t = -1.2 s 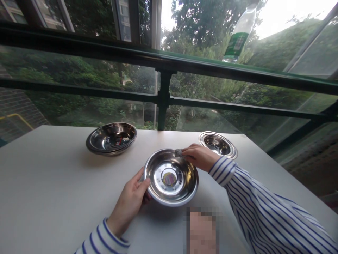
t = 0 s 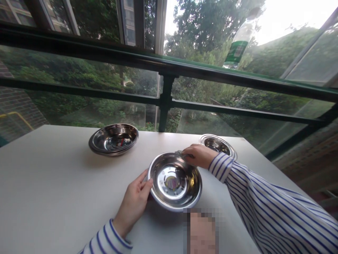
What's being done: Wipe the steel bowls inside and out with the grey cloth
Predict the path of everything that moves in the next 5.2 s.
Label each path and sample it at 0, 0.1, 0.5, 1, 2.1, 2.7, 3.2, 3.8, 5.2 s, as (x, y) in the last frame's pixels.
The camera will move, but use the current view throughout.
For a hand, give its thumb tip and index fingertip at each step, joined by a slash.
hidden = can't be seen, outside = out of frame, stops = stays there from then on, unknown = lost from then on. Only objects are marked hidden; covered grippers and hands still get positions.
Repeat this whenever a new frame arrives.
steel bowl with sticker: (174, 181) (174, 182) (174, 181) (173, 185) (170, 187) (174, 168) (177, 168) (176, 179) (168, 179)
grey cloth: (180, 153) (186, 157) (181, 153) (152, 158) (151, 162) (148, 184) (148, 183) (160, 202) (196, 153)
left hand: (157, 179)/(156, 168) (157, 178)/(155, 168) (157, 178)/(155, 168) (157, 176)/(156, 167) (155, 173)/(156, 168) (148, 170)/(153, 172) (151, 172)/(155, 176) (155, 177)/(157, 172) (185, 133)/(181, 133)
right hand: (186, 157)/(182, 159) (193, 162)/(188, 163) (185, 158)/(182, 159) (158, 165)/(157, 165) (153, 173)/(151, 173) (157, 194)/(153, 194) (155, 199)/(154, 198) (172, 224)/(176, 224) (207, 144)/(197, 143)

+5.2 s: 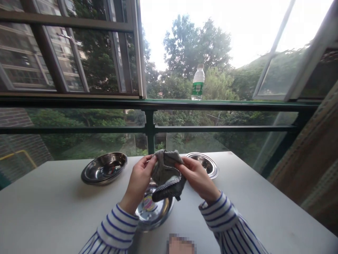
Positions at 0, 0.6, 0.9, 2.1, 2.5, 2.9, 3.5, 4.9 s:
grey cloth: (169, 174) (175, 177) (176, 181) (178, 167) (176, 166) (178, 179) (171, 178) (184, 185)
left hand: (158, 157)/(158, 157) (167, 164)/(166, 161) (165, 164)/(164, 154) (150, 158)/(150, 158) (148, 156)/(146, 155) (154, 158)/(150, 156) (171, 166)/(166, 157) (170, 166)/(176, 165)
right hand: (175, 165)/(169, 165) (176, 167)/(173, 171) (184, 159)/(178, 152) (202, 150)/(201, 149) (202, 147)/(201, 153) (197, 152)/(194, 157) (178, 163)/(179, 160) (188, 178)/(184, 168)

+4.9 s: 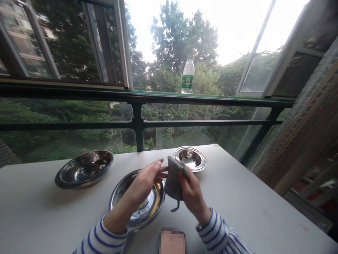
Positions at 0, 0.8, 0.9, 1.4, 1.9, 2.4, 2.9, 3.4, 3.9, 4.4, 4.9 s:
steel bowl with sticker: (145, 205) (140, 196) (141, 196) (141, 185) (146, 181) (140, 179) (153, 174) (150, 153) (148, 176) (151, 154) (152, 153)
grey cloth: (174, 179) (179, 184) (179, 184) (179, 186) (178, 189) (177, 190) (156, 177) (150, 175) (154, 168) (147, 181) (151, 177)
left hand: (160, 162)/(166, 161) (149, 223)/(153, 217) (149, 221)/(153, 216) (146, 201)/(149, 195) (144, 185)/(146, 182) (137, 170)/(135, 168) (151, 164)/(151, 161) (149, 160)/(149, 158) stops
right hand: (178, 173)/(174, 163) (185, 169)/(180, 168) (185, 169)/(180, 168) (184, 170)/(178, 169) (182, 172)/(177, 172) (182, 174)/(175, 172) (162, 189)/(156, 171) (154, 186)/(146, 171) (155, 181)/(148, 166) (152, 188)/(146, 170) (154, 186)/(148, 169)

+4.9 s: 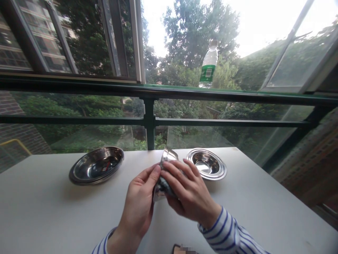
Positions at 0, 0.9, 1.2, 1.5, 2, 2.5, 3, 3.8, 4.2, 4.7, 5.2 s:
steel bowl with sticker: (167, 158) (167, 163) (162, 180) (161, 176) (162, 162) (163, 160) (168, 158) (170, 156) (165, 158) (166, 155) (168, 157)
grey cloth: (164, 184) (167, 189) (169, 181) (170, 181) (161, 190) (168, 183) (169, 181) (168, 175) (160, 186) (167, 175) (169, 175)
left hand: (163, 167)/(164, 161) (166, 169)/(168, 163) (162, 166)/(163, 163) (159, 165)/(159, 160) (158, 164)/(160, 158) (165, 167)/(166, 159) (169, 171)/(172, 163) (166, 171)/(168, 163) (161, 168)/(162, 161) (162, 169)/(163, 163) (163, 169)/(165, 163)
right hand: (167, 195)/(160, 174) (171, 196)/(163, 176) (172, 194)/(164, 173) (171, 195)/(164, 175) (168, 206)/(159, 187) (170, 197)/(164, 172) (173, 189)/(168, 167) (171, 187)/(166, 166) (166, 196)/(161, 174) (169, 187)/(168, 166) (173, 187)/(168, 167)

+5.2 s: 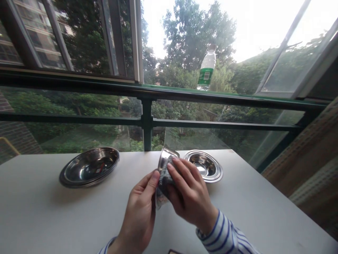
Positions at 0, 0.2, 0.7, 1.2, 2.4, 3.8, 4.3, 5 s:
steel bowl with sticker: (165, 159) (167, 158) (166, 161) (164, 161) (163, 164) (164, 205) (164, 200) (160, 205)
grey cloth: (166, 178) (160, 188) (161, 189) (158, 189) (162, 189) (167, 182) (168, 183) (165, 184)
left hand: (160, 172)/(162, 165) (162, 173)/(164, 167) (161, 170)/(165, 164) (161, 172)/(163, 166) (161, 173)/(166, 167) (165, 174)/(171, 178) (169, 175)/(174, 173) (163, 174)/(168, 173)
right hand: (169, 190)/(165, 170) (168, 194)/(161, 174) (165, 197)/(158, 175) (166, 195)/(160, 176) (167, 193)/(161, 175) (174, 186)/(166, 172) (174, 186)/(167, 171) (168, 195)/(163, 173)

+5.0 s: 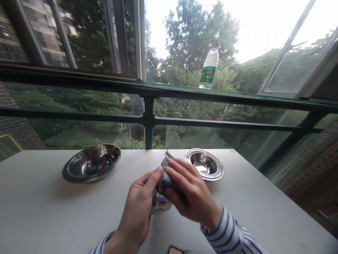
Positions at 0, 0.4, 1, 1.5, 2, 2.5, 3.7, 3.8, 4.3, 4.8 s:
steel bowl with sticker: (161, 200) (166, 197) (163, 158) (164, 160) (166, 161) (170, 157) (172, 157) (166, 196) (172, 191) (172, 191)
grey cloth: (166, 180) (170, 176) (156, 184) (155, 187) (155, 192) (162, 184) (164, 189) (173, 176) (178, 168) (178, 170)
left hand: (164, 169)/(169, 169) (167, 171)/(170, 172) (156, 166)/(160, 169) (156, 166)/(159, 171) (159, 169)/(162, 173) (159, 168)/(164, 173) (166, 171)/(170, 170) (168, 172)/(173, 174) (169, 173)/(175, 178) (170, 173)/(176, 177)
right hand: (169, 190)/(164, 169) (172, 184)/(168, 163) (166, 198)/(159, 178) (166, 200)/(159, 181) (164, 204)/(155, 185) (167, 194)/(162, 174) (172, 195)/(165, 174) (177, 185)/(172, 165) (184, 171)/(178, 157) (183, 173)/(177, 155)

